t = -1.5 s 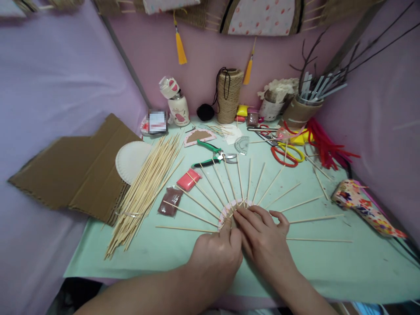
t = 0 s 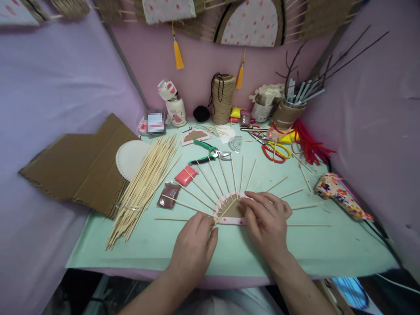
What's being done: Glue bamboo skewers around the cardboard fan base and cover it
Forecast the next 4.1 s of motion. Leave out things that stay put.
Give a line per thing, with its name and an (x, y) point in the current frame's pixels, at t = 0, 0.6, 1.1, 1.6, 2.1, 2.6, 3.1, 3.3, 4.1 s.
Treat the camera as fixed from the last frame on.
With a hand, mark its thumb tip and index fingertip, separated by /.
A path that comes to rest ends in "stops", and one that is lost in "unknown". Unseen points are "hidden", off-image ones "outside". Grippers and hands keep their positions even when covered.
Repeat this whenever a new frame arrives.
cardboard fan base with skewers: (232, 209) (232, 209) (232, 209) (232, 209) (232, 209) (237, 203) (241, 195) (242, 193) (223, 179)
short bamboo skewer piece: (225, 211) (226, 213) (246, 245) (281, 252) (293, 248) (285, 241) (285, 239) (284, 231) (282, 233)
left hand: (212, 227)/(215, 229) (211, 226)/(210, 233) (228, 265)/(229, 277) (229, 251)/(230, 230) (224, 240)/(225, 220) (228, 238)/(227, 218) (232, 208)/(230, 211) (237, 197)/(238, 199) (217, 193)/(214, 187)
right hand: (251, 204)/(242, 201) (256, 202)/(247, 200) (235, 256)/(228, 248) (282, 243)/(269, 243) (288, 245)/(276, 241) (283, 236)/(270, 228) (280, 233)/(269, 230) (281, 227)/(272, 222) (288, 247)/(275, 241)

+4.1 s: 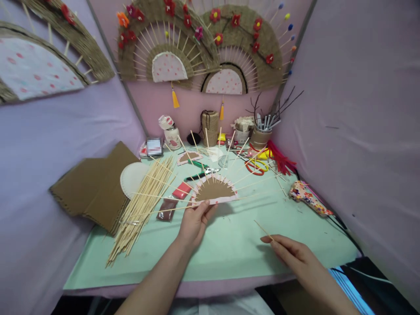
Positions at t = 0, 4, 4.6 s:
cardboard fan base with skewers: (214, 190) (221, 237) (225, 213)
green-handled pruning shears: (204, 171) (196, 155) (269, 154)
left hand: (210, 200)/(207, 196) (214, 239)/(209, 229) (218, 227)/(218, 224)
right hand: (269, 240)/(261, 241) (194, 165)/(197, 161) (267, 159)/(265, 152)

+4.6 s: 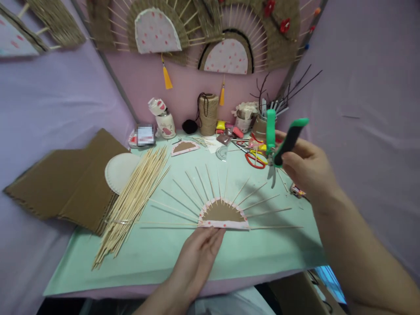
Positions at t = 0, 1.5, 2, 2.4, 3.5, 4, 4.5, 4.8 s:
green-handled pruning shears: (278, 149) (265, 272) (259, 261) (286, 218) (277, 100) (268, 108) stops
left hand: (214, 228)/(215, 226) (255, 260)/(250, 257) (251, 255)/(239, 255) (258, 238)/(251, 223) unknown
right hand: (274, 155)/(272, 146) outside/(280, 292) (296, 273)/(282, 262) (373, 205)/(350, 228) (311, 80)/(299, 91) (292, 85)/(287, 88) (300, 99)/(303, 97) (267, 109)/(268, 107)

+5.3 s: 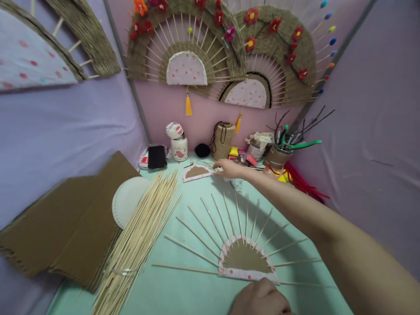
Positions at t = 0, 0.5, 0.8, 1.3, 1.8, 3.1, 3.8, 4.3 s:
fabric-edged cardboard semicircle cover: (197, 172) (196, 171) (214, 161) outside outside outside outside hidden
floral hot glue gun: (339, 236) (339, 236) (339, 236) (339, 236) (343, 237) outside outside outside
right hand: (213, 173)/(212, 168) (199, 169)/(200, 163) (220, 165)/(223, 160) outside (350, 248)/(347, 236) outside outside outside

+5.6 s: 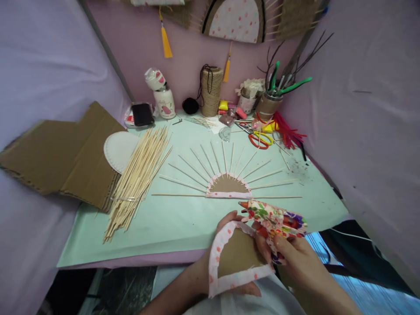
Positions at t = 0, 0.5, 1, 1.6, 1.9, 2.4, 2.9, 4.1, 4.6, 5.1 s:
floral hot glue gun: (276, 221) (299, 229) (264, 245) (248, 248) (246, 245) (245, 232) (247, 222) (254, 212) (252, 206) (261, 204)
right hand: (268, 231)/(268, 261) (288, 238)/(276, 253) (259, 269)/(242, 231) (246, 270)/(228, 242) (242, 265)/(225, 239) (238, 255)/(226, 236) (239, 241)/(245, 249) (247, 224)/(255, 234) (248, 218)/(265, 230) (253, 217)/(281, 234)

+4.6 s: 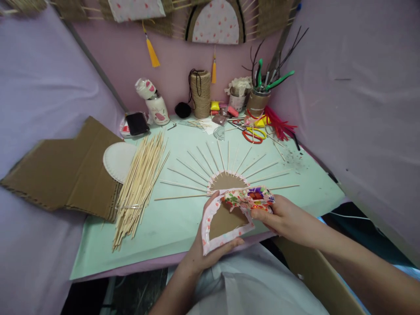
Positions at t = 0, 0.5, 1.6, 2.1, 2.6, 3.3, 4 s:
floral hot glue gun: (250, 199) (258, 196) (259, 195) (260, 194) (264, 198) (274, 204) (297, 200)
left hand: (239, 242)/(218, 195) (239, 241)/(227, 202) (238, 240)/(225, 206) (240, 239)/(227, 204) (237, 240)/(230, 215) (235, 232)/(225, 207) (236, 228)/(231, 224)
right hand: (247, 210)/(264, 220) (252, 209)/(280, 222) (255, 206)/(276, 214) (256, 205)/(283, 217) (259, 208)/(286, 219) (270, 214)/(298, 227) (298, 206)/(310, 232)

